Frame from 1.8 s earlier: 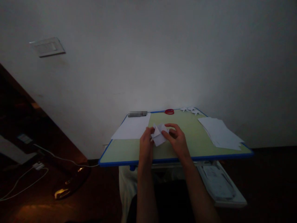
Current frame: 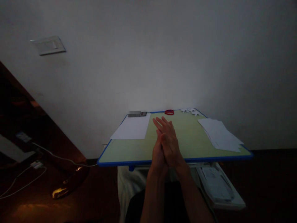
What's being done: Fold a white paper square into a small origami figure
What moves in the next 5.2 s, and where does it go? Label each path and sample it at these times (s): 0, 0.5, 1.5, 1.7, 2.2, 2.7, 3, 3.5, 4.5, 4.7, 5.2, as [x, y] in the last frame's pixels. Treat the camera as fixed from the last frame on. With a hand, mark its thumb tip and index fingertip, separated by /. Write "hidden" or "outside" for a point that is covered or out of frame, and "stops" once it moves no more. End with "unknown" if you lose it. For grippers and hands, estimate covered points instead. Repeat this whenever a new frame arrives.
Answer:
folded white origami paper: hidden [166, 144] [173, 146] [162, 140] [161, 134] [159, 134] [156, 132] stops
left hand: [159, 130]/[164, 122] [159, 130]/[164, 123] [173, 142]/[171, 136] [163, 137]/[155, 127] [156, 132]/[156, 132] [158, 132]/[157, 131] [155, 131]/[155, 129] [159, 132]/[158, 128] stops
right hand: [161, 135]/[154, 120] [169, 135]/[169, 119] [192, 128]/[179, 119] [182, 126]/[170, 124] [163, 131]/[163, 129] [161, 132]/[162, 129] [158, 134]/[159, 132] [161, 132]/[160, 130] [159, 133]/[160, 133] stops

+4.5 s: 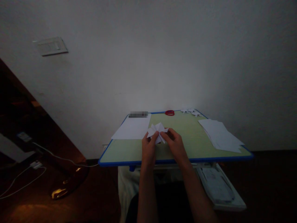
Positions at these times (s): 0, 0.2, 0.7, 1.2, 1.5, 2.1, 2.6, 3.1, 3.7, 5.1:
right hand: [161, 133]/[161, 133] [161, 132]/[161, 133] [161, 133]/[162, 132] [164, 131]/[164, 135] [163, 131]/[162, 134] [163, 131]/[164, 135] [163, 131]/[163, 133] [166, 129]/[163, 133] [163, 130]/[163, 134] [160, 132]/[162, 137]

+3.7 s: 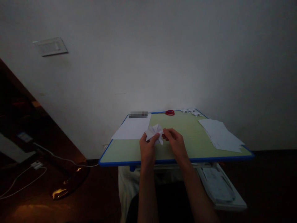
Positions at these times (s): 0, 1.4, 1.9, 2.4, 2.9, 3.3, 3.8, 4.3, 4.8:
left hand: [159, 133]/[156, 130] [159, 133]/[155, 130] [160, 133]/[156, 130] [159, 133]/[156, 130] [159, 133]/[156, 130] [159, 133]/[155, 130] [159, 133]/[155, 130] [159, 133]/[155, 129] [154, 130]/[154, 129]

